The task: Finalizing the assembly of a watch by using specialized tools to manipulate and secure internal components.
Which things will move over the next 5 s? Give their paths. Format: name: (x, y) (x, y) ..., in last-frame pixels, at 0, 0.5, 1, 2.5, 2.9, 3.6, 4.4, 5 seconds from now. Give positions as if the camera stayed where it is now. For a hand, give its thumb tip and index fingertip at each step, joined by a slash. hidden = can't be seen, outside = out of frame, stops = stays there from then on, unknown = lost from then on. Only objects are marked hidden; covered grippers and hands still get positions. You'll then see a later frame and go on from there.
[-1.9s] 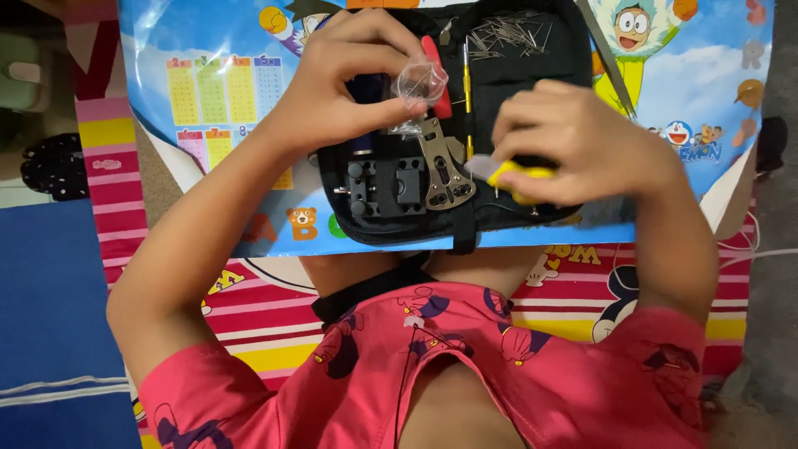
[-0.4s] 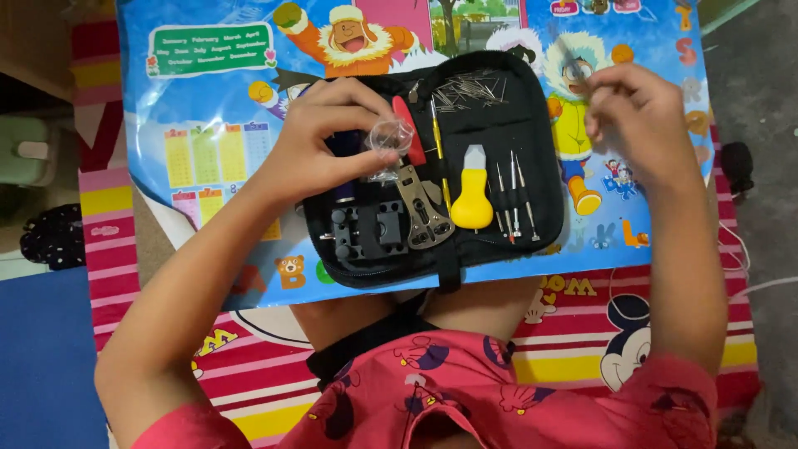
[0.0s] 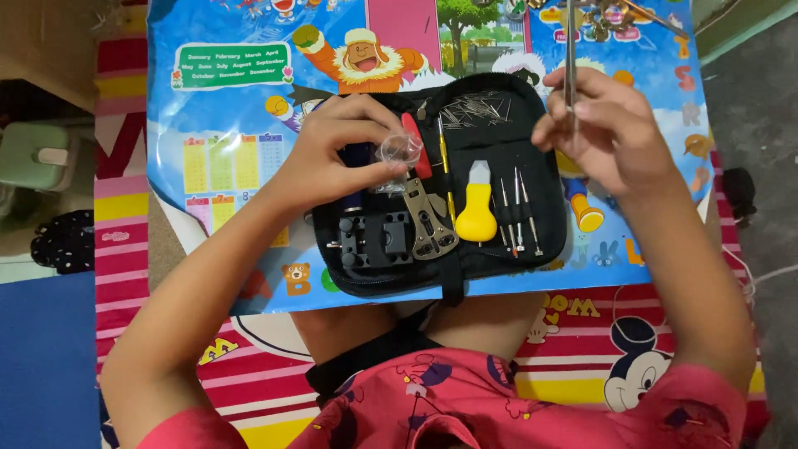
small clear plastic bag: (398, 158) (397, 161) (401, 169) (399, 167) (398, 165) (397, 166) (398, 167) (404, 173)
metal tweezers: (571, 65) (539, 102) (498, 172) (496, 195) (543, 123) (577, 85) (595, 52) (576, 70)
right hand: (582, 112)/(551, 79) (500, 129)/(501, 116) (471, 206)/(461, 203) (460, 226)/(449, 220) (486, 132)/(484, 117) (529, 89)/(520, 76) (573, 42)/(537, 57) (554, 62)/(530, 67)

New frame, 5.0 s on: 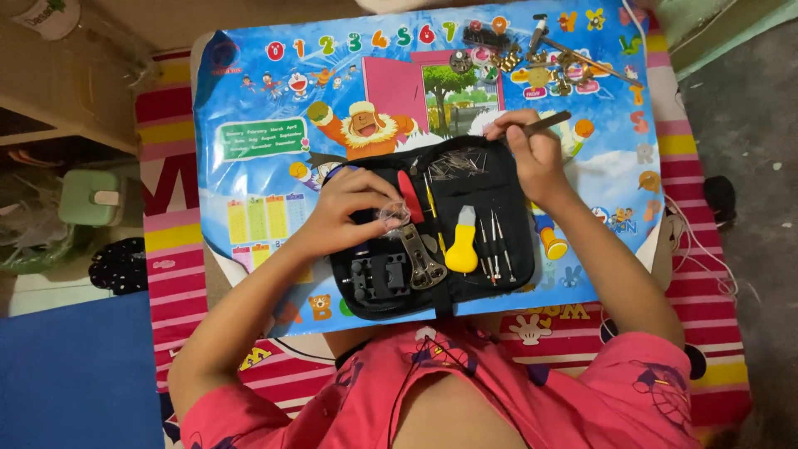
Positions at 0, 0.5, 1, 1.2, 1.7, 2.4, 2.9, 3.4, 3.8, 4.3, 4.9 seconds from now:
metal tweezers: (531, 127) (548, 146) (484, 181) (482, 181) (491, 181) stops
right hand: (511, 123)/(495, 124) (516, 143)/(506, 135) (450, 184)/(449, 167) (452, 184)/(450, 167) (461, 190)/(454, 173) (462, 194)/(458, 178) (460, 190)/(457, 182) (454, 190)/(450, 182) (455, 185)/(451, 176) (457, 190)/(449, 178) (459, 183)/(456, 181)

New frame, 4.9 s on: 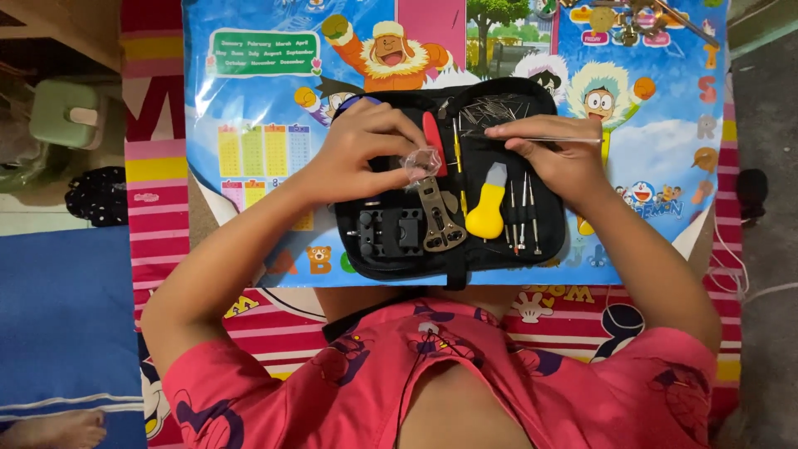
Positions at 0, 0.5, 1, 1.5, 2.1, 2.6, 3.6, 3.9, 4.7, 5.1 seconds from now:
metal tweezers: (539, 138) (549, 130) (523, 175) (503, 171) (501, 180) (503, 176) (528, 132) (521, 132) (511, 161) (510, 169)
left hand: (429, 172)/(418, 169) (430, 173)/(420, 170) (421, 180)/(426, 165) (423, 179)/(427, 166) (421, 173)/(425, 165) stops
right hand: (502, 140)/(498, 138) (509, 131)/(507, 130) (485, 185)/(480, 173) (465, 184)/(458, 168) (459, 187)/(452, 171) (463, 186)/(457, 168) (493, 146)/(487, 127) (491, 144)/(484, 121) (477, 171)/(469, 161) (470, 184)/(470, 170)

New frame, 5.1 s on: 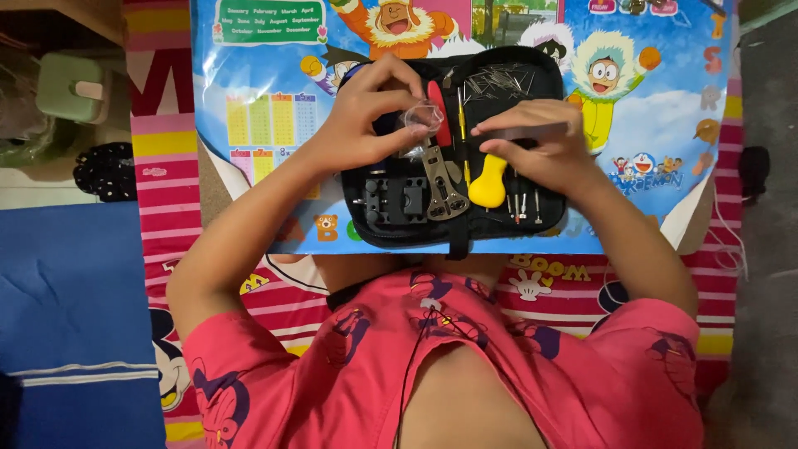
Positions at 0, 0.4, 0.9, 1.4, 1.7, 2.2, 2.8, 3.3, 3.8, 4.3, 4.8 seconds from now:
metal tweezers: (521, 131) (508, 155) (515, 147) (534, 134) (549, 130) (502, 130) (529, 118) (535, 97) (528, 94) (531, 91) (558, 79)
right hand: (480, 149)/(481, 133) (471, 144)/(485, 147) (476, 140)/(487, 148) (487, 131)/(493, 142) (501, 121)/(496, 135) (455, 128)/(460, 145) (484, 117)/(485, 146) (499, 105)/(500, 99) (496, 105)/(492, 94) (498, 100)/(491, 99) (526, 79)/(510, 95)

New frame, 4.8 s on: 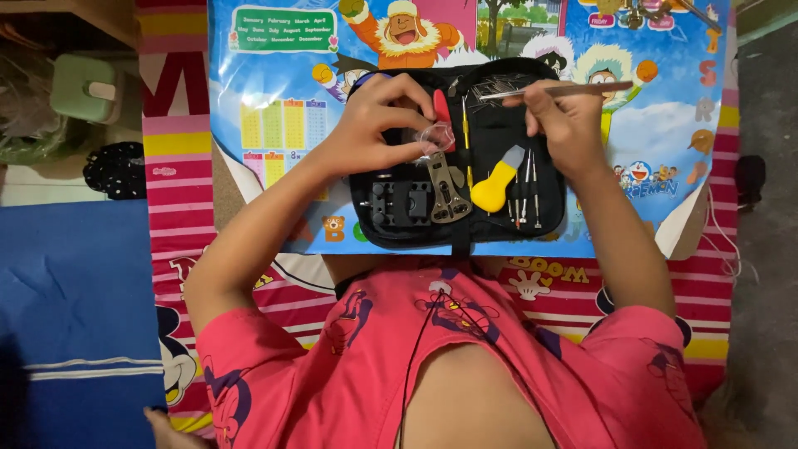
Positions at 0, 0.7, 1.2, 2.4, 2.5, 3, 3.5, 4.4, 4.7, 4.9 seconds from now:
small clear plastic bag: (435, 140) (433, 143) (434, 148) (428, 149) (427, 150) (428, 151) (428, 155) stops
metal tweezers: (559, 90) (553, 112) (520, 112) (538, 135) (532, 150) (542, 142) (516, 125) stops
left hand: (434, 150)/(436, 140) (432, 149)/(430, 144) (434, 157)/(442, 145) (430, 157)/(435, 149) (427, 158)/(435, 148) (430, 162)/(436, 151) (426, 158)/(429, 151) stops
right hand: (528, 89)/(512, 104) (525, 108)/(521, 132) (489, 103)/(509, 126) (497, 121)/(502, 149) (487, 138)/(494, 161) (504, 136)/(511, 154) (485, 121)/(502, 125) stops

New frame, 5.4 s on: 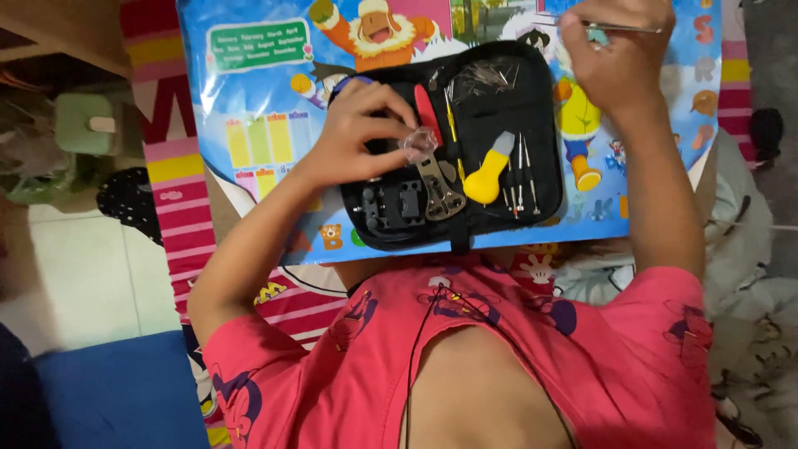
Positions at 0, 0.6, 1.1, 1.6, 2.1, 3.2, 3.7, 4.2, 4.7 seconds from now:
metal tweezers: (605, 26) (507, 92) (512, 79) (484, 91) (494, 88) (518, 132) (494, 144) (487, 141) (534, 117)
left hand: (414, 154)/(417, 145) (419, 144)/(410, 143) (421, 150)/(409, 143) (422, 150)/(410, 143) (423, 151)/(409, 144) (418, 148)/(412, 141) (420, 145)/(418, 138) (418, 150)/(408, 154) (413, 153)/(396, 159)
right hand: (566, 15)/(566, 20) (472, 90)/(491, 93) (474, 74)/(504, 102) (460, 76)/(482, 99) (468, 72)/(487, 98) (474, 127)/(487, 160) (449, 141)/(469, 152) (450, 142)/(471, 149) (496, 117)/(503, 142)

